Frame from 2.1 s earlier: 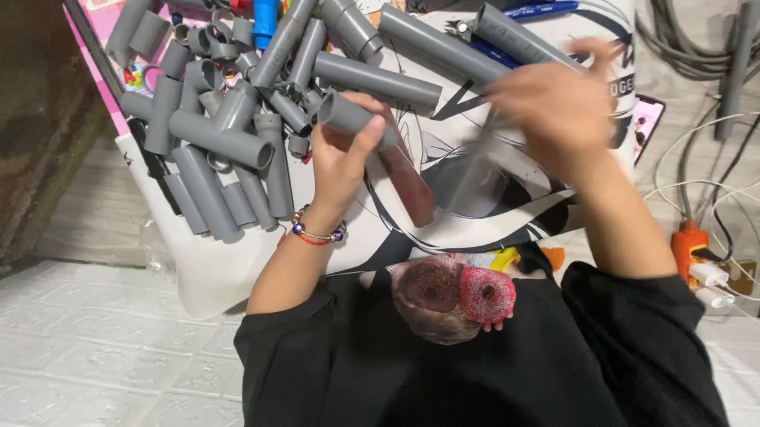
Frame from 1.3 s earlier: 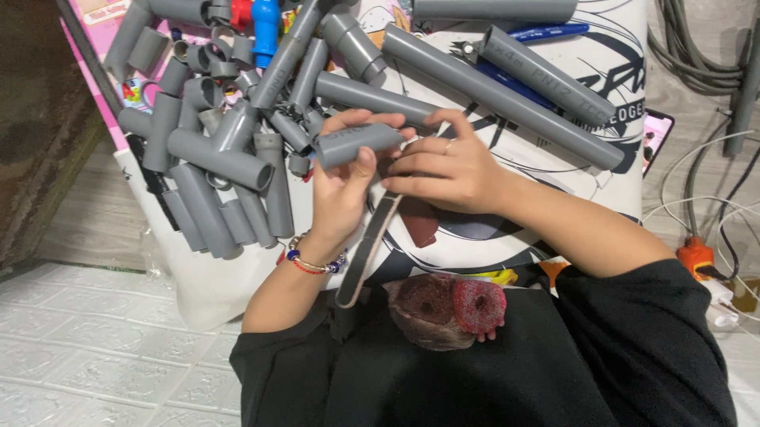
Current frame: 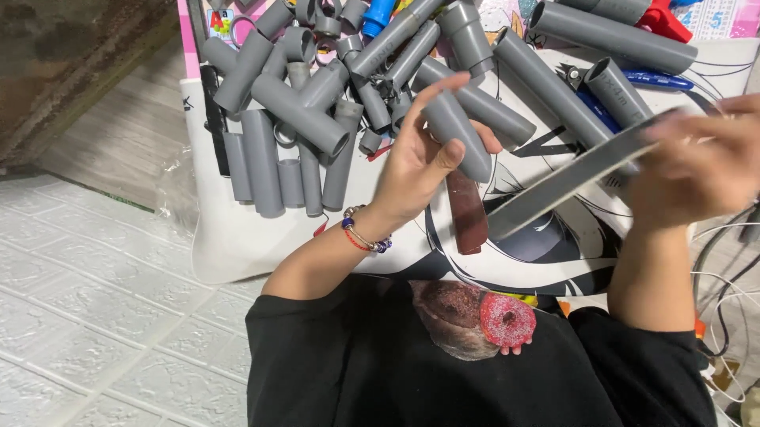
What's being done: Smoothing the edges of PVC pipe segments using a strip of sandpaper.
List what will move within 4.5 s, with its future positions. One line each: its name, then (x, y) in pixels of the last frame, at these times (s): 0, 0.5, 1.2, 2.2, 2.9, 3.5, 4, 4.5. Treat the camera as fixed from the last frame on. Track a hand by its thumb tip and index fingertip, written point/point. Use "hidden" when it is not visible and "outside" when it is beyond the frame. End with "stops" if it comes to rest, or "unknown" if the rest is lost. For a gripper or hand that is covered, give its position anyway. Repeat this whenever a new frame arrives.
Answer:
short gray PVC pipe segment with angled end: (457, 134) (476, 146) (474, 144) (482, 148) (484, 149) (485, 155) stops
long black sanding strip: (582, 173) (512, 180) (534, 168) (536, 166) (540, 166) (543, 164) (569, 154) (546, 164)
left hand: (461, 147)/(463, 81) (485, 159)/(482, 95) (476, 157)/(467, 117) (494, 158)/(490, 112) (495, 157)/(493, 115) (495, 161)/(496, 118) (499, 162)/(501, 120) (498, 167)/(502, 119)
right hand: (643, 129)/(640, 139) (537, 154)/(550, 158) (571, 141)/(579, 138) (557, 148)/(579, 143) (564, 134)/(581, 145) (572, 137)/(589, 142) (590, 134)/(610, 134) (575, 134)/(590, 136)

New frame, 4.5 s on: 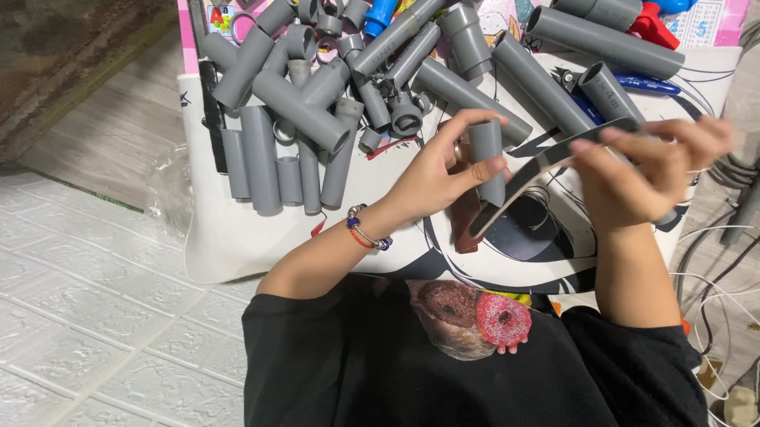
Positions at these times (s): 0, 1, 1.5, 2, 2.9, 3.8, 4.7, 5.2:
short gray PVC pipe segment with angled end: (488, 160) (502, 164) (503, 170) (487, 160) (479, 146) (487, 146) (491, 150) (486, 137)
long black sanding strip: (544, 165) hidden hidden hidden (469, 192) (531, 155) (541, 148) (550, 146)
left hand: (499, 167)/(503, 121) (513, 172)/(518, 121) (515, 182)/(516, 132) (495, 165)/(494, 113) (480, 158)/(492, 128) (489, 163)/(497, 134) (492, 167)/(499, 140) (489, 152)/(491, 100)

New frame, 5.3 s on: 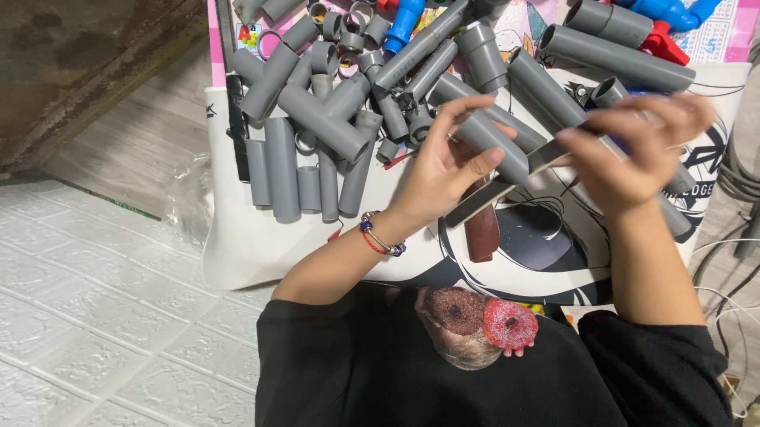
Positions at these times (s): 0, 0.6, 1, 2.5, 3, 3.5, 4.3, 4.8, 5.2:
short gray PVC pipe segment with angled end: (492, 146) (494, 146) (493, 146) (492, 148) (494, 151) (513, 197) (529, 163) (530, 152) (527, 152)
long black sanding strip: (534, 164) (543, 164) (539, 169) (549, 141) (523, 159) (542, 142) (637, 91) (645, 98) (639, 116)
left hand: (498, 160)/(489, 102) (495, 161)/(485, 115) (496, 161)/(485, 114) (496, 159)/(487, 111) (506, 156)/(498, 105) (518, 193)/(526, 134) (488, 179)/(540, 139) (459, 131)/(538, 123) (467, 133)/(534, 131)
right hand: (556, 150)/(568, 128) (564, 145)/(590, 111) (562, 147)/(584, 116) (578, 149)/(594, 144) (505, 198)/(542, 153) (525, 197)/(530, 148) (559, 168)/(571, 150) (562, 164)/(575, 155) (554, 167)/(571, 164)

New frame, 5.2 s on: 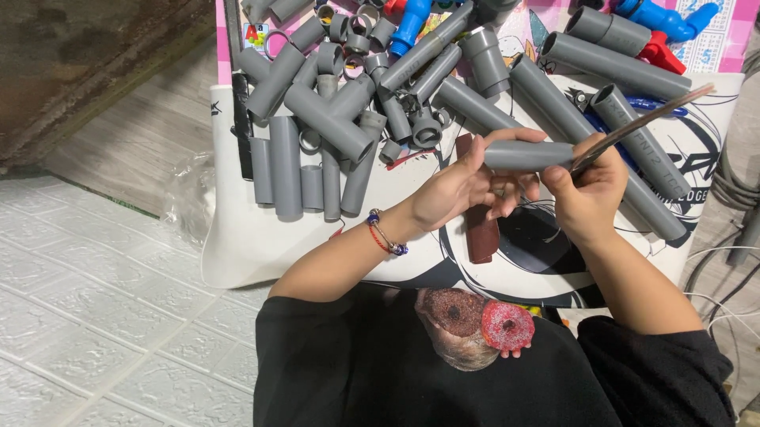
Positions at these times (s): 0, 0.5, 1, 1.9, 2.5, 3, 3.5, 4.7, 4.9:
short gray PVC pipe segment with angled end: (528, 155) (530, 159) (534, 154) (570, 134) (556, 138) (567, 132) (560, 135) (551, 135) (536, 142)
long black sanding strip: (636, 123) (643, 124) (651, 118) (683, 139) (644, 163) (665, 154) (650, 151) (605, 166) (579, 180)
left hand: (473, 135)/(537, 135) (475, 139)/(538, 138) (491, 156)/(537, 132) (515, 178)/(517, 111) (516, 187)/(514, 107) (519, 197)/(516, 115) (515, 222)/(519, 129) (519, 245)/(529, 162) (519, 243)/(526, 159)
right hand: (553, 171)/(570, 169) (560, 171)/(574, 169) (560, 166)/(575, 165) (593, 154)/(611, 161) (568, 160)/(590, 175) (586, 152)/(604, 170) (576, 152)/(595, 168) (557, 159)/(581, 176) (541, 165)/(573, 187)

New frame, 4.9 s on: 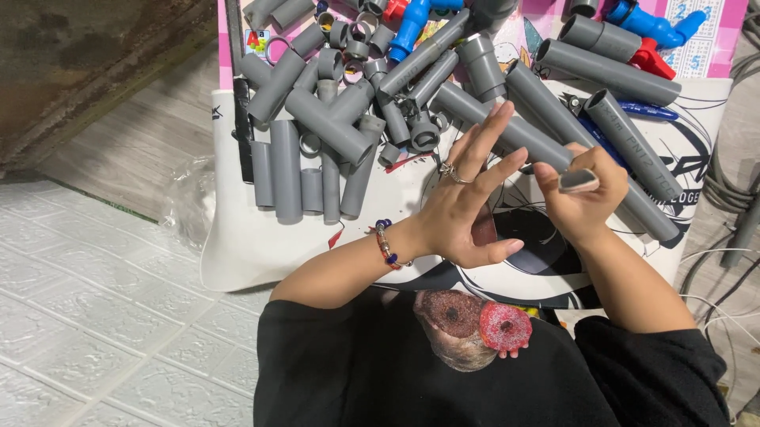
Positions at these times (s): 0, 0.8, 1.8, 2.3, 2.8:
short gray PVC pipe segment with angled end: (536, 142) (549, 137) (561, 134) (547, 140) (551, 139)
long black sanding strip: (578, 180) (607, 168) (631, 174) (600, 179) (609, 176)
right hand: (541, 165)/(573, 187) (556, 160)/(582, 177) (573, 162)/(598, 176) (553, 163)/(583, 183) (556, 162)/(583, 180)

